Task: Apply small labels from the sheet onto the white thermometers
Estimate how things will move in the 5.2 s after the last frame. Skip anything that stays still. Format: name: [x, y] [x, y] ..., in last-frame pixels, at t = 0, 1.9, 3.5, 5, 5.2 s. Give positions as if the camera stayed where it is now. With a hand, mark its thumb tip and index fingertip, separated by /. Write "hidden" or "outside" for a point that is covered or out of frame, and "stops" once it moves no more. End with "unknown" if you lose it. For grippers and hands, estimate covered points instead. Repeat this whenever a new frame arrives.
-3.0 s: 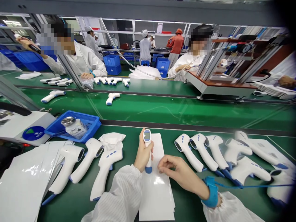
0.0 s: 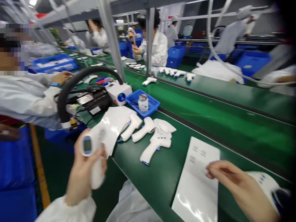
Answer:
white and blue thermometer: [92, 155] [236, 180] [240, 175] [217, 97] [217, 97]
white and blue thermometer: hidden outside outside [250, 126] [232, 128]
left hand: [108, 151]/[91, 134] [216, 173]/[206, 153] unknown

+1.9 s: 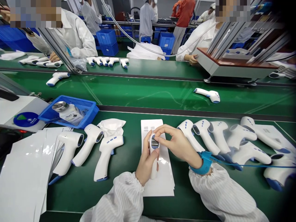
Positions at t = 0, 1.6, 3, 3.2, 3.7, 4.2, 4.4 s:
white and blue thermometer: [154, 154] [152, 150] [104, 84] stops
white and blue thermometer: [208, 94] [208, 94] [172, 93] [163, 99] [135, 141] stops
right hand: [157, 137]/[156, 139] [154, 136]/[153, 133] [168, 89]/[172, 86] [161, 103]/[161, 99] [149, 138]/[147, 137] [146, 136]/[146, 138] [148, 146]/[148, 148]

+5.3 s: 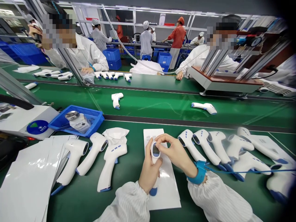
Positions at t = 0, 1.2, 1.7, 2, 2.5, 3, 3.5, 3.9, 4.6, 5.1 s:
white and blue thermometer: [155, 162] hidden [156, 163] [156, 163] [156, 162] [156, 163] [156, 162] [152, 152] [150, 156] [142, 144]
small clear label: [156, 148] [156, 149] [156, 149] [156, 149] [156, 149] [156, 149] [156, 150] [155, 149] [154, 147] [148, 136]
right hand: [158, 145]/[157, 147] [158, 145]/[157, 146] [158, 144]/[158, 147] [158, 144]/[158, 146] [158, 144]/[158, 146] [159, 145]/[158, 146] [158, 142]/[158, 142] [158, 146]/[160, 148] [152, 148]/[151, 140] [148, 158]/[147, 146]

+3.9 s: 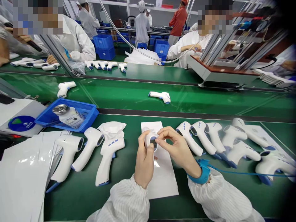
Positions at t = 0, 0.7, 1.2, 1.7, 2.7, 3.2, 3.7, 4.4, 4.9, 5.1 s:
white and blue thermometer: [151, 147] [148, 152] [139, 139] [151, 87] stops
white and blue thermometer: [160, 96] [160, 96] [160, 96] [139, 94] [145, 150] [145, 147] [144, 146] stops
small clear label: [153, 142] [152, 141] [145, 130] hidden hidden hidden hidden hidden hidden hidden
left hand: [150, 141]/[149, 132] [157, 153]/[149, 131] [147, 142]/[135, 125] [147, 140]/[148, 132] [151, 137]/[139, 126] [151, 138]/[140, 126] [154, 139]/[146, 125] stops
right hand: [156, 139]/[158, 142] [150, 141]/[149, 134] [146, 151]/[144, 140] [144, 94]/[147, 92] [155, 129]/[152, 129] [153, 129]/[153, 131] [154, 135]/[156, 138] [151, 130]/[151, 131] stops

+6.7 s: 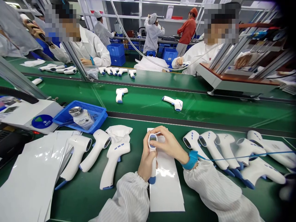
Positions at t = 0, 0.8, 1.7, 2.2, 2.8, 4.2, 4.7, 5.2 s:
white and blue thermometer: [153, 154] [144, 110] [130, 97] stops
white and blue thermometer: [173, 102] [173, 102] [141, 148] [143, 144] [143, 145] [158, 156] stops
small clear label: [153, 141] [148, 107] hidden hidden hidden hidden hidden hidden
small clear label: hidden [152, 137] [152, 137] [152, 136] [154, 139] [159, 144] stops
left hand: [157, 148]/[149, 132] [149, 146]/[134, 129] [150, 146]/[137, 129] [149, 142]/[137, 129] [149, 142]/[137, 128] [162, 155]/[153, 134] [160, 148]/[153, 135] [159, 148]/[154, 136]
right hand: [151, 140]/[151, 135] [147, 120]/[147, 116] [155, 134]/[153, 130] [154, 134]/[152, 136] [158, 137]/[160, 140] [160, 140]/[160, 141] stops

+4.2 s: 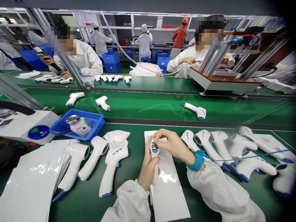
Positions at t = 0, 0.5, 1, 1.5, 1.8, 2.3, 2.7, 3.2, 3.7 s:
white and blue thermometer: [154, 157] [155, 157] [155, 157] [155, 150] [152, 151] [148, 151] [146, 152] [139, 113] [136, 103]
white and blue thermometer: [195, 110] [195, 110] [195, 110] [195, 110] [195, 110] [195, 110] [195, 110] [195, 110] [154, 116]
small clear label: [155, 146] [154, 146] [155, 146] [153, 145] [153, 146] [150, 145] [148, 146] [136, 108] hidden
left hand: [159, 157]/[150, 137] [157, 150]/[150, 138] [156, 150]/[151, 138] [154, 150]/[147, 136] [154, 151]/[147, 135] [156, 158]/[144, 134] [156, 160]/[144, 134] [146, 146]/[136, 135] [138, 140]/[144, 136]
right hand: [156, 141]/[157, 143] [157, 142]/[157, 143] [158, 142]/[157, 143] [152, 148]/[152, 138] [153, 139]/[150, 140] [149, 152]/[146, 137] [153, 132]/[151, 133] [141, 125]/[144, 119] [162, 122]/[161, 115]

